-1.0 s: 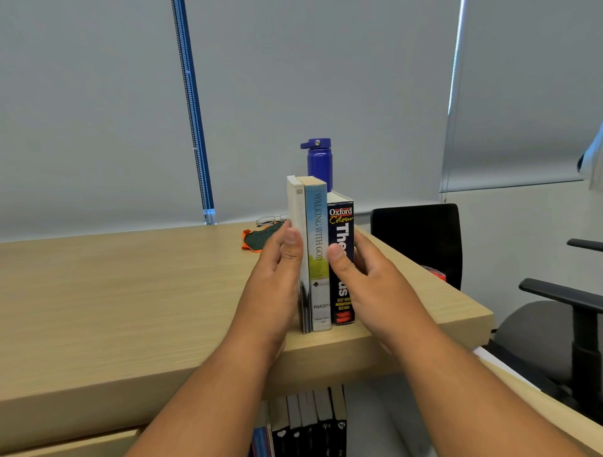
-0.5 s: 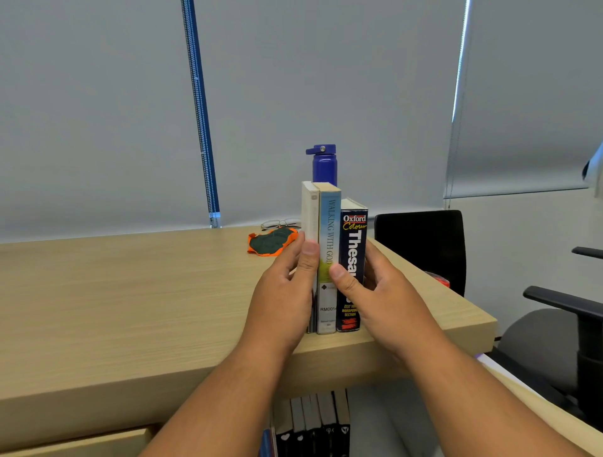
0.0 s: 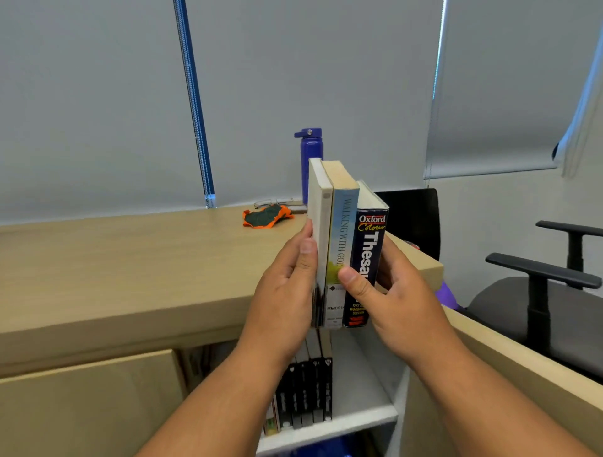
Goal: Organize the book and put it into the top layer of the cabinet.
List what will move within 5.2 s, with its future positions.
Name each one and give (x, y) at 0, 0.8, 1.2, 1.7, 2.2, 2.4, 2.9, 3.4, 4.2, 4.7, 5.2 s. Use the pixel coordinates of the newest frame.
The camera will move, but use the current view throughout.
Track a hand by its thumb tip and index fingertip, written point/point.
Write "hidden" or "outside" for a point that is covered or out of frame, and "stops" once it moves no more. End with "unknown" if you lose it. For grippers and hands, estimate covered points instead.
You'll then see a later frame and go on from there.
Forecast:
bunch of three books: (343, 250) (382, 427) (362, 387) (353, 375) (345, 378) (343, 375) (343, 368) (342, 367) (342, 366) (343, 356) (343, 356)
left hand: (310, 239)/(320, 215) (387, 449)/(370, 408) (360, 401)/(354, 381) (346, 383)/(342, 380) (343, 378)/(335, 346) (341, 378)/(336, 340) (338, 367)/(335, 332) (330, 367)/(323, 322) (325, 362)/(317, 322) (294, 455)/(294, 429) (254, 397)/(254, 372)
right hand: (342, 271)/(349, 224) outside/(397, 404) (366, 419)/(369, 376) (354, 402)/(358, 382) (349, 397)/(351, 378) (346, 394)/(351, 371) (346, 390)/(348, 370) (353, 338)/(347, 360) (344, 328)/(347, 350) (317, 376)/(324, 363) (291, 386)/(287, 345)

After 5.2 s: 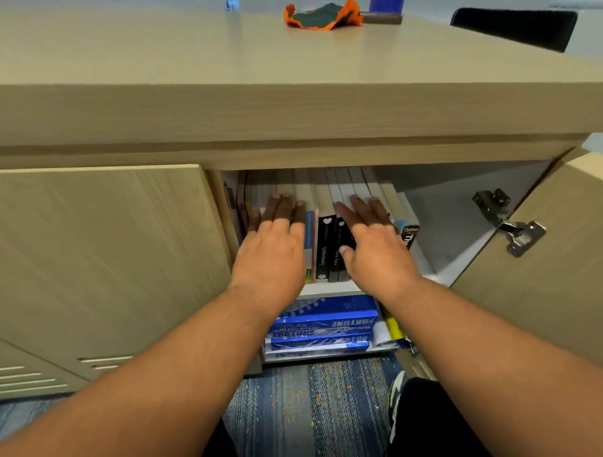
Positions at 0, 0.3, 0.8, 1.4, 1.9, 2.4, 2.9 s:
wooden cabinet door: (537, 292) (537, 292) outside (525, 417) (362, 320) (359, 283) (358, 284)
left hand: (299, 247)/(299, 222) (314, 307)/(316, 270) outside unknown
right hand: (340, 243)/(341, 198) (358, 269)/(361, 222) outside outside (404, 264)/(454, 87) (365, 171)/(395, 55) (366, 164)/(408, 51)

